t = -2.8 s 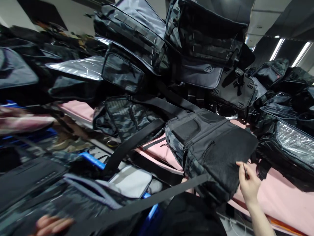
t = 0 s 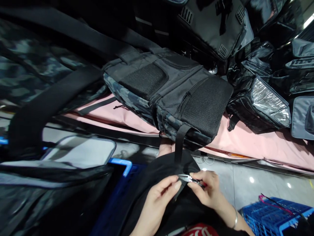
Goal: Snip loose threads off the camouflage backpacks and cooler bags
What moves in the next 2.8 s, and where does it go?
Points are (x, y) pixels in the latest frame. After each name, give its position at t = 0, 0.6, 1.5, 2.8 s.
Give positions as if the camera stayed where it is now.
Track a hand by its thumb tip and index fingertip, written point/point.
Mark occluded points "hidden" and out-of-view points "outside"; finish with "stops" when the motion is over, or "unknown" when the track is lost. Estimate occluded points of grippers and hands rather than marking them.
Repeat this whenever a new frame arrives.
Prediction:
camouflage backpack with black mesh back: (168, 98) (168, 97) (167, 97) (149, 138)
red-handled thread snips: (191, 180) (194, 176) (190, 179) (222, 149)
left hand: (181, 183)/(181, 182) (186, 188)/(188, 188) (173, 181)/(177, 179) (102, 157)/(97, 155)
right hand: (191, 184)/(191, 179) (186, 176)/(190, 182) (190, 186)/(189, 180) (217, 146)/(217, 143)

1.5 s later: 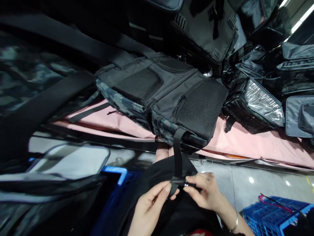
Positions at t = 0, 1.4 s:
camouflage backpack with black mesh back: (162, 102) (144, 145)
red-handled thread snips: (187, 184) (219, 151)
left hand: (170, 187)/(175, 184) (94, 167)/(89, 165)
right hand: (188, 191)/(186, 185) (214, 148)/(214, 146)

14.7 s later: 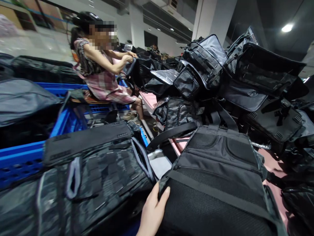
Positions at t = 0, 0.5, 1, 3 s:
camouflage backpack with black mesh back: (218, 184) (279, 194) (264, 208) (241, 182)

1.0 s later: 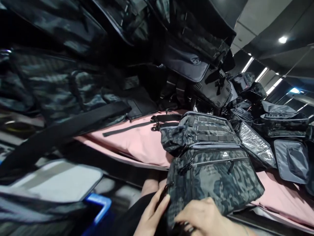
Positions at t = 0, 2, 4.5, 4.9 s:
camouflage backpack with black mesh back: (211, 167) (192, 157) (178, 156) (200, 152)
red-handled thread snips: (185, 229) (240, 200) (225, 203) (236, 159)
right hand: (184, 232)/(173, 225) (234, 195)/(233, 189) (219, 200)/(217, 197) (230, 154)/(228, 154)

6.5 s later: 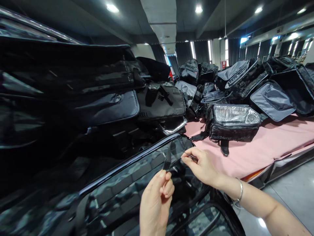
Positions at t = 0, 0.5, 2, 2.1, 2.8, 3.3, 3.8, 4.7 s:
camouflage backpack with black mesh back: (147, 193) (145, 194) (140, 199) stops
red-handled thread snips: (192, 158) (179, 165) (174, 167) (175, 166) (176, 167) (190, 160) (183, 167) (187, 164)
left hand: (169, 172)/(166, 179) (172, 174)/(169, 174) (168, 175)/(167, 176) (168, 176)/(167, 176) (170, 176)/(168, 175) (168, 176)/(165, 179) stops
right hand: (184, 157)/(183, 160) (172, 168)/(176, 171) (177, 169)/(174, 166) (176, 168)/(174, 166) (175, 168)/(170, 168) (182, 165)/(184, 160) (178, 170)/(181, 169) (183, 164)/(185, 165)

